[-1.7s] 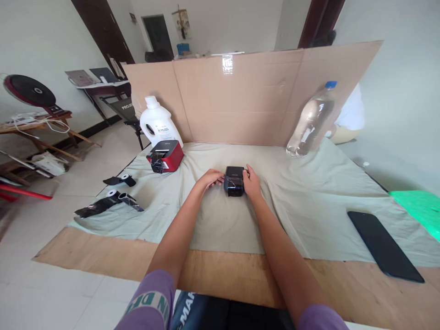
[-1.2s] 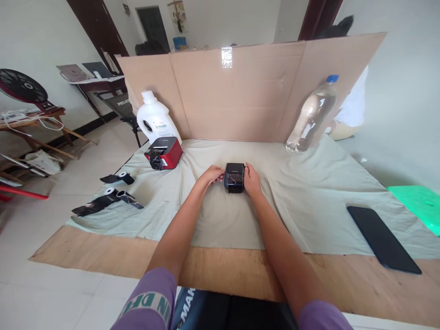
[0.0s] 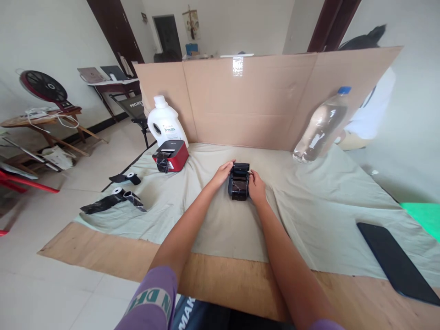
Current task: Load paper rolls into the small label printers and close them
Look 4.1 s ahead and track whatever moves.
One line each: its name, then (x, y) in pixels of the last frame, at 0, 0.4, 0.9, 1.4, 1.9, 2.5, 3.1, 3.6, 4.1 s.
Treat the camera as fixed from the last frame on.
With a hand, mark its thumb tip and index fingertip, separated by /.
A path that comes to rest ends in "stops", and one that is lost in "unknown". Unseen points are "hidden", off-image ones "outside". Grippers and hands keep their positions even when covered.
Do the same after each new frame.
black paper roll with white core: (239, 184) (239, 184) (240, 174) (159, 184) stops
black paper roll with white core: (131, 197) (131, 197) (131, 197) (128, 198) (126, 199) (205, 176) (241, 175) (240, 179) hidden
left hand: (232, 162)/(236, 160) (235, 164)/(239, 160) (242, 175)/(248, 170) (160, 187)/(157, 180) (133, 202)/(129, 189) (201, 175)/(204, 163) (238, 173)/(241, 171) (240, 190)/(241, 179) (241, 195)/(243, 183)
right hand: (250, 174)/(249, 170) (251, 174)/(249, 169) (251, 174)/(249, 169) (251, 174)/(249, 169) (251, 174)/(249, 170) (250, 174)/(249, 170) (250, 174)/(248, 170) (250, 166)/(252, 159) (246, 170)/(245, 165)

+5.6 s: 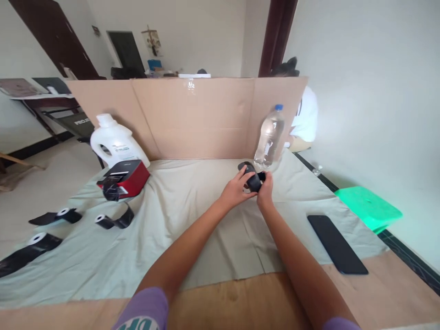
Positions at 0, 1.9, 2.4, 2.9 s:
small black label printer: (252, 178) (268, 179) stops
black paper roll with white core: (104, 221) (105, 219) (27, 252) (52, 242)
left hand: (254, 194)/(253, 173) (112, 223)/(106, 217) (43, 246)/(29, 253) (69, 237)/(58, 239)

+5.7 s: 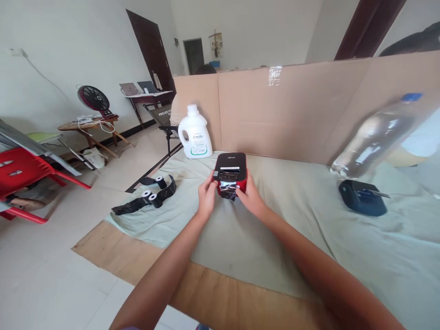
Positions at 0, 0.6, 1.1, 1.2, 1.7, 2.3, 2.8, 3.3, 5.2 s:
red and black label printer: (230, 174) (272, 190) (270, 192) (270, 192) (271, 193) (269, 193) (269, 195) (269, 193) hidden
black paper roll with white core: hidden hidden hidden hidden hidden hidden hidden (271, 188) (203, 164)
left hand: (217, 180)/(216, 170) (264, 205)/(254, 184) (261, 206)/(254, 186) (261, 207)/(254, 186) (260, 207)/(256, 190) (251, 194)/(253, 191) stops
right hand: (236, 187)/(244, 165) (278, 208)/(287, 188) (276, 210)/(283, 189) (275, 210)/(284, 189) (273, 210)/(287, 187) (275, 211)/(285, 190) (291, 198)/(286, 186) (268, 191)/(265, 190) (201, 158)/(202, 161)

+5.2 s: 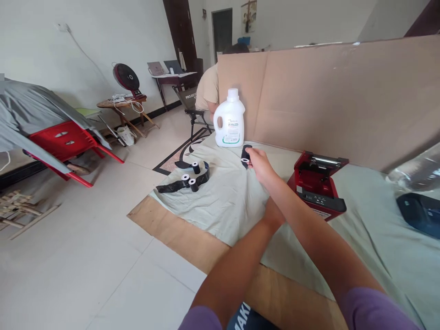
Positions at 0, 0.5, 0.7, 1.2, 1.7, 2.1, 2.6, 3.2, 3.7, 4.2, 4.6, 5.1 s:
red and black label printer: hidden (317, 190) (317, 190) (317, 190) (317, 190) (317, 190) (317, 190) (320, 193) (316, 194) (315, 195) (310, 194) (307, 195)
black paper roll with white core: (194, 185) (194, 185) (194, 185) (196, 180) (256, 176) (320, 187) (312, 185) (319, 197) hidden hidden hidden hidden
black paper roll with white core: (246, 156) (223, 158) (225, 161) (226, 164) (226, 164) (226, 164) (226, 164) (226, 164) (226, 164) (226, 164) (226, 164) (221, 163)
right hand: (245, 149)/(245, 153) (222, 164)/(223, 153) (220, 165)/(228, 151) (197, 188)/(189, 186) (264, 177)/(266, 172) (329, 183)/(322, 177) (316, 180)/(307, 176) (351, 161)/(347, 159) (337, 192)/(337, 175) (337, 192)/(331, 176) stops

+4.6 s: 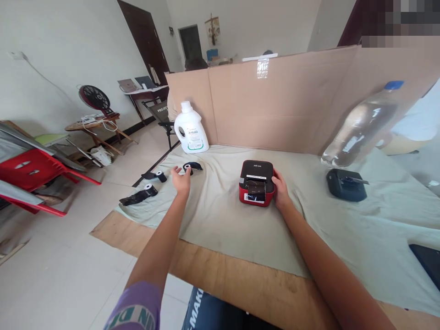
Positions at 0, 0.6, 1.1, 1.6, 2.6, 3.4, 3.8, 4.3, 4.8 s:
small black label printer: (346, 185) (346, 185) (346, 185) (346, 185) (346, 185) (343, 182) (265, 183) (260, 187) (259, 187)
red and black label printer: (257, 182) (255, 184) (257, 183) (259, 181) (194, 155) stops
black paper roll with white core: (188, 169) (184, 169) (161, 198) stops
left hand: (190, 168)/(179, 167) (189, 170)/(184, 167) (169, 197)/(161, 196) (223, 180)/(225, 173) (184, 152)/(185, 144) (270, 243)/(279, 226) (269, 244)/(276, 229) (266, 242)/(272, 234) (262, 236)/(257, 237)
right hand: (272, 176)/(270, 167) (272, 177)/(270, 167) (272, 176)/(270, 168) (259, 199)/(269, 172) unknown

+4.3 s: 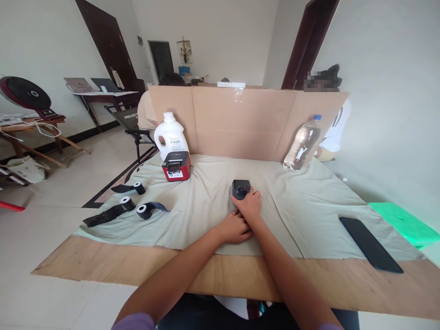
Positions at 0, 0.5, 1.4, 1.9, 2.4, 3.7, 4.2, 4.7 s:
black paper roll with white core: hidden hidden hidden hidden hidden (240, 183) (234, 170) (169, 195)
left hand: (253, 235)/(256, 228) (249, 230)/(245, 233) (225, 195)/(232, 191) (225, 196)/(231, 198) (225, 196)/(231, 197) (236, 194)/(232, 190) stops
right hand: (233, 196)/(251, 187) (233, 199)/(249, 191) (232, 200)/(250, 190) (232, 200)/(247, 192) (232, 200)/(247, 192) (244, 181)/(241, 181) (233, 172)/(233, 173) (171, 196)/(166, 190)

